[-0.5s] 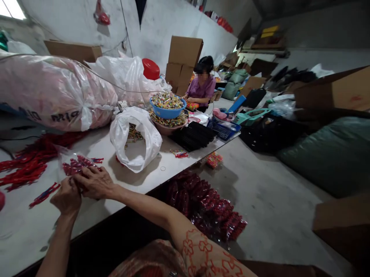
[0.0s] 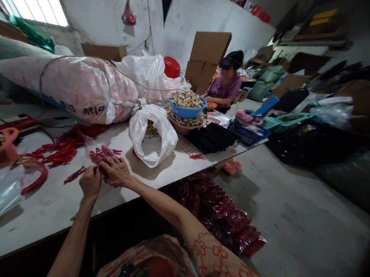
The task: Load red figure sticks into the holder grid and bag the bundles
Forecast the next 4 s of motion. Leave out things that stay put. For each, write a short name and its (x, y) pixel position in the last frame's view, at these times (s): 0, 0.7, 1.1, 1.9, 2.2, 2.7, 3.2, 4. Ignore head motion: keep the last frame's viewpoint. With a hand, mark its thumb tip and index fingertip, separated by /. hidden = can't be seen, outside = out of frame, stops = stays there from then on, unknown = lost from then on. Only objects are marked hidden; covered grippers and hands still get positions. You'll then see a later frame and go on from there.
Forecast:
clear bag of red figure sticks: (103, 156) (101, 160) (100, 161) (100, 165) (100, 166) (96, 164) (93, 164) (92, 169)
left hand: (97, 168)/(99, 170) (94, 166)/(97, 166) (102, 170)/(106, 170) (107, 161)/(110, 162) (111, 166)/(115, 167) (110, 169)/(112, 169) (115, 166)/(117, 167) (105, 162)/(107, 164)
right hand: (104, 176)/(99, 165) (105, 173)/(113, 154) (105, 170)/(116, 153) (106, 177)/(117, 161) (107, 177)/(116, 162) (110, 173)/(116, 162) (109, 177)/(111, 169) (106, 177)/(111, 165)

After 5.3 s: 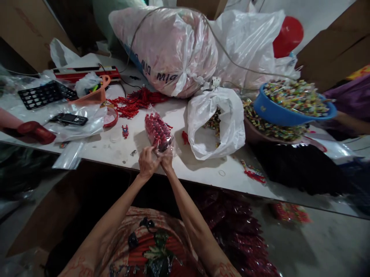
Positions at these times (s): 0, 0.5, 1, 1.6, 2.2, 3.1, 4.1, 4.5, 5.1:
clear bag of red figure sticks: (158, 132) (159, 128) (160, 129) (160, 129) (160, 129) (160, 131) (172, 143) (242, 265) (227, 246)
left hand: (158, 153)/(153, 147) (155, 164)/(159, 155) (113, 108)/(116, 107) (115, 109)/(116, 108) (153, 166)/(151, 167) (157, 161)/(159, 165) unknown

